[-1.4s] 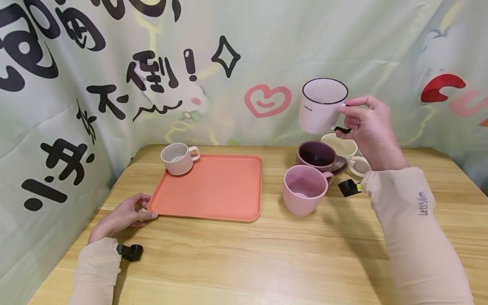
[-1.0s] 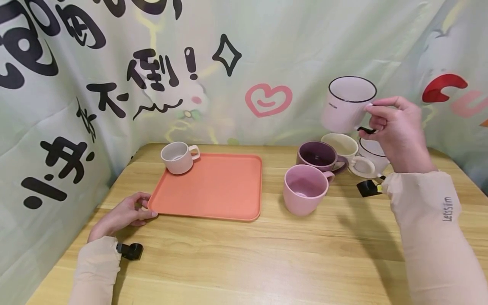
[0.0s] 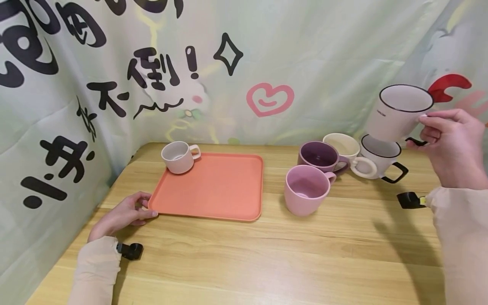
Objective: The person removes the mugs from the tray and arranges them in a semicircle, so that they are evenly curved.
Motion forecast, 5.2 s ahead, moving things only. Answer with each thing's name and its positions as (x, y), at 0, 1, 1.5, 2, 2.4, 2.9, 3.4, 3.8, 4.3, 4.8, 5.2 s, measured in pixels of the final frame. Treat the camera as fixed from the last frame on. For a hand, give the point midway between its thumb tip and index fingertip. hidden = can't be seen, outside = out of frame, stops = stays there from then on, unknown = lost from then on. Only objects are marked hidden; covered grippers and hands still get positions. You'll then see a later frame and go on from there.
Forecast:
large white mug with black rim and handle: (400, 113) hidden hidden (438, 164) (430, 172) (422, 173) (414, 173) stops

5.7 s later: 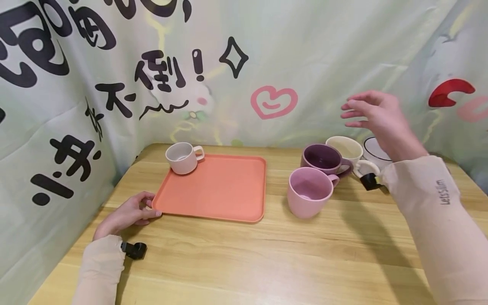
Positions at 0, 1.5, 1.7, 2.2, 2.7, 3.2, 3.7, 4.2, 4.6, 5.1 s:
right hand: (350, 100) (255, 115) (249, 118) (235, 129) (224, 140) (214, 150) (209, 150) (205, 151) (203, 151) (199, 160)

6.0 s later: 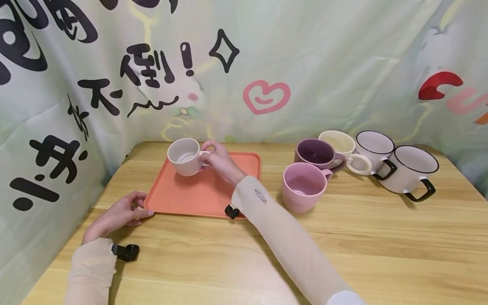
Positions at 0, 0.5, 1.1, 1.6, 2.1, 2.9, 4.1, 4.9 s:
small ribbed off-white mug: (185, 157) (187, 154) (200, 151) (218, 141) (233, 132) (265, 129) (319, 133) (354, 139)
right hand: (203, 155) (206, 153) (220, 149) (238, 139) (255, 132) (289, 131) (346, 139) (382, 149)

